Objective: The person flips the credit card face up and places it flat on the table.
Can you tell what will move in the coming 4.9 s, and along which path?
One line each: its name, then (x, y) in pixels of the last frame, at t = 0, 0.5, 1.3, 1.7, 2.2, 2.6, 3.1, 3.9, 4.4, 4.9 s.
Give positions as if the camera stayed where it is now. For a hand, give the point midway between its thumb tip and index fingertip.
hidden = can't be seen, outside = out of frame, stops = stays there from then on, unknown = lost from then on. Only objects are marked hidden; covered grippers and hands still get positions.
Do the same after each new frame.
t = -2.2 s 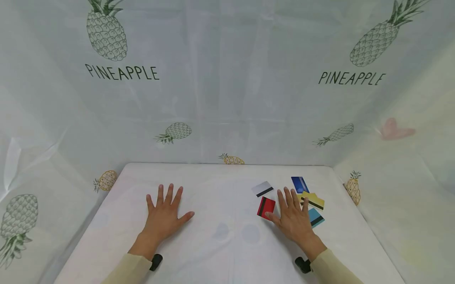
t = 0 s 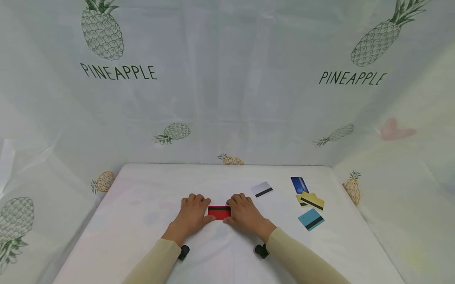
red and white credit card: (219, 212) (219, 212) (219, 212) (218, 210) (218, 208) (221, 209) (222, 209) (216, 205) (211, 199) (202, 194)
left hand: (212, 213) (214, 214) (212, 216) (211, 213) (215, 211) (221, 212) (223, 213) (213, 208) (203, 201) (192, 196)
right hand: (227, 215) (226, 214) (227, 215) (227, 214) (225, 211) (223, 213) (224, 214) (223, 207) (222, 202) (211, 196)

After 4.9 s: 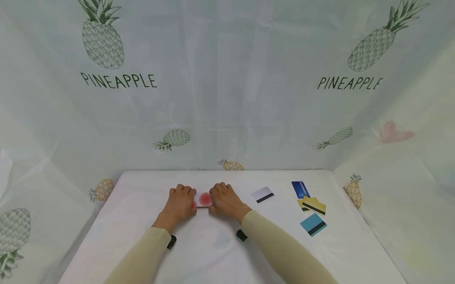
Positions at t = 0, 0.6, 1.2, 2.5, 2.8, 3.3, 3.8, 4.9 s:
red and white credit card: (203, 200) (198, 202) (195, 200) (191, 199) stops
pale silver credit card: (263, 195) (263, 195) (263, 195) (263, 195) (262, 194) (253, 199) (232, 207) (221, 218)
left hand: (193, 202) (188, 205) (195, 214) (193, 214) (195, 214) (213, 219) (235, 229) (215, 222)
right hand: (212, 202) (208, 205) (202, 211) (267, 202) (269, 202) (259, 208) (238, 217) (229, 220)

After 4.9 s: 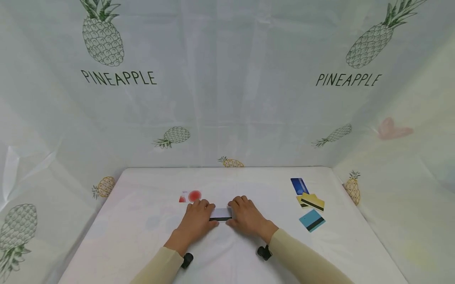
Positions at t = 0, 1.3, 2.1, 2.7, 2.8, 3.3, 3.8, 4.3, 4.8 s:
pale silver credit card: (221, 215) (219, 215) (221, 212) (226, 214) (226, 214) (222, 213) (218, 214) (212, 213) (205, 214)
left hand: (215, 219) (214, 218) (215, 214) (224, 217) (226, 217) (219, 217) (215, 217) (204, 217) (197, 218)
right hand: (228, 217) (226, 217) (228, 215) (225, 218) (226, 219) (226, 217) (225, 216) (223, 216) (216, 216)

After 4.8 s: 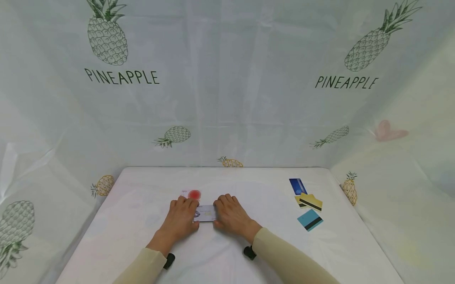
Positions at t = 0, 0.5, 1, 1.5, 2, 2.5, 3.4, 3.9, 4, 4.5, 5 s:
pale silver credit card: (205, 213) (201, 213) (200, 214) (197, 213) (189, 212) stops
teal credit card: (311, 220) (311, 220) (311, 220) (311, 220) (311, 220) (311, 220) (311, 220) (310, 218) (310, 219) (277, 215) (242, 211)
left hand: (197, 217) (193, 217) (192, 222) (198, 229) (189, 230) (188, 230) (189, 231) (189, 231) (189, 231) (188, 231) (187, 225)
right hand: (216, 216) (211, 216) (211, 221) (206, 228) (196, 229) (196, 229) (266, 221) (311, 231) (313, 233) (282, 227) (246, 222)

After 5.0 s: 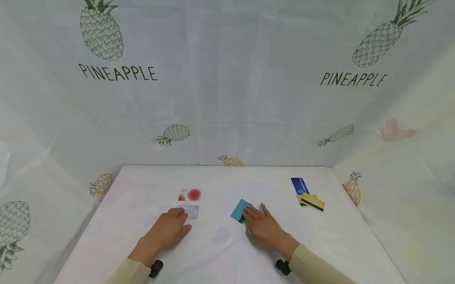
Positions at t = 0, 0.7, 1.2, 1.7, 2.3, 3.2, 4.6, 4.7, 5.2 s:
teal credit card: (242, 211) (227, 210) (223, 215) stops
left hand: (187, 225) (229, 236) (218, 233) (219, 225) (220, 221) (218, 221) (225, 218) stops
right hand: (247, 222) (231, 222) (227, 231) (231, 219) (231, 220) (231, 219) (226, 219) stops

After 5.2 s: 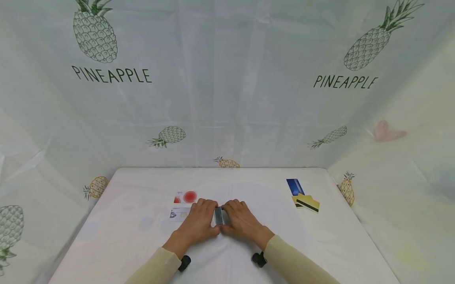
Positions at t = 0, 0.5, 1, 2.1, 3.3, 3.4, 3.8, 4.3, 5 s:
teal credit card: (219, 216) (218, 214) (220, 214) (222, 206) (218, 200) stops
left hand: (218, 220) (214, 218) (215, 217) (213, 210) (221, 223) stops
right hand: (221, 221) (227, 215) (229, 216) (231, 210) (224, 214) (224, 213) (223, 212) (224, 212) (275, 213)

